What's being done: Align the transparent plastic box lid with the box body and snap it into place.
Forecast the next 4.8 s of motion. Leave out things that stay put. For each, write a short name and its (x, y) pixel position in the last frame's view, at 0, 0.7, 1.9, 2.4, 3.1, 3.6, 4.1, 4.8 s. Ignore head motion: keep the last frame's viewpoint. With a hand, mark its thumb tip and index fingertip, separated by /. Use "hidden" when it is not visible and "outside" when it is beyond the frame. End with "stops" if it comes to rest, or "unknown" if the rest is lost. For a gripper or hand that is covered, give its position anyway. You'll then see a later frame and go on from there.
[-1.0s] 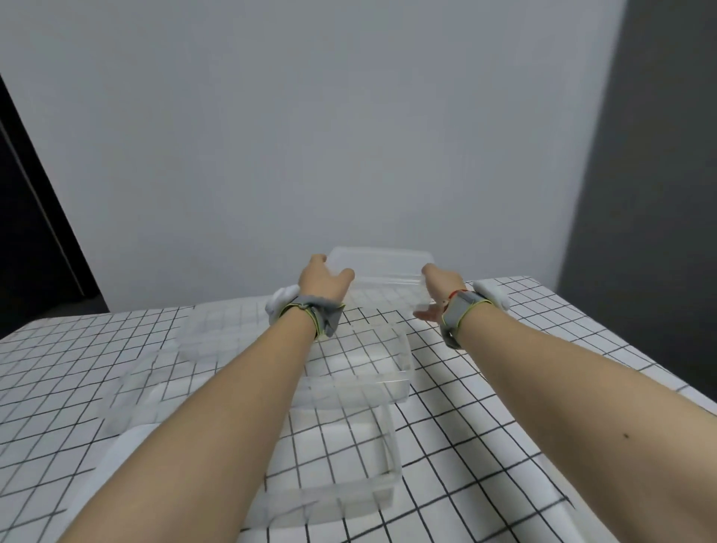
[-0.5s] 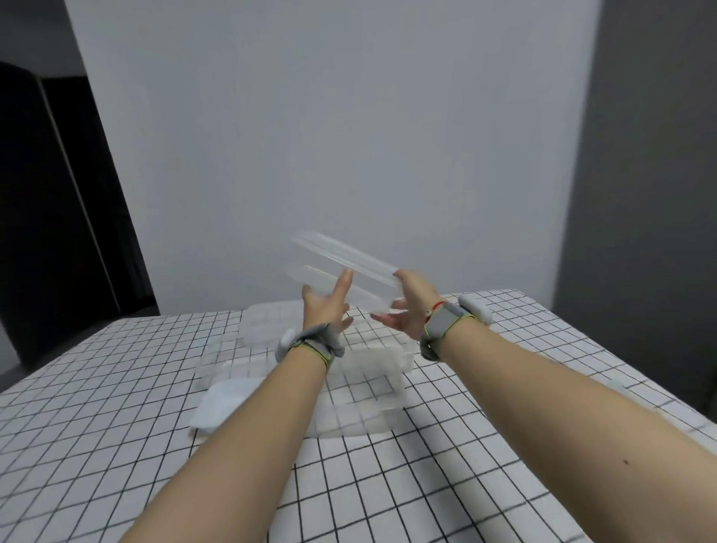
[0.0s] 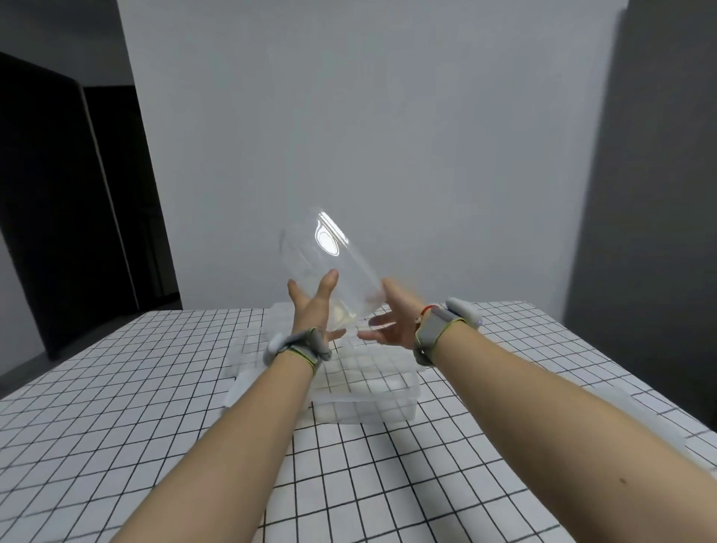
clear plastic box body: (325, 272) (329, 283) hidden hidden (231, 449) stops
clear plastic box lid: (350, 255) (365, 275) hidden hidden (359, 344) (496, 363) (592, 419) (619, 407)
left hand: (339, 267)/(298, 275) (327, 266)/(331, 282) unknown
right hand: (370, 290)/(360, 299) (386, 268)/(380, 295) unknown

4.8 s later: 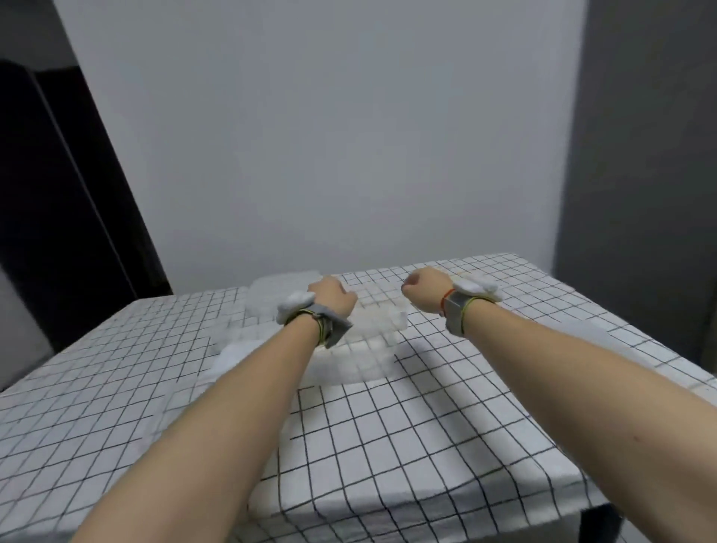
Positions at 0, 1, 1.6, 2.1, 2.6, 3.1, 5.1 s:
clear plastic box body: (280, 297) (280, 294) (290, 263) (285, 285) (308, 273) (323, 271) (369, 402)
clear plastic box lid: (282, 283) (280, 282) (291, 245) (287, 267) (319, 255) (339, 257) (400, 286)
left hand: (350, 295)/(348, 309) (246, 288)/(242, 291) (246, 251)/(247, 262) (266, 259)/(251, 288) (298, 236)/(302, 252) (322, 241)/(325, 249) (302, 409)/(305, 406)
right hand: (411, 287)/(406, 293) (306, 283)/(308, 281) (320, 249)/(324, 255) (316, 279)/(329, 265) (334, 247)/(348, 268) (344, 244)/(336, 244) (452, 268)/(451, 265)

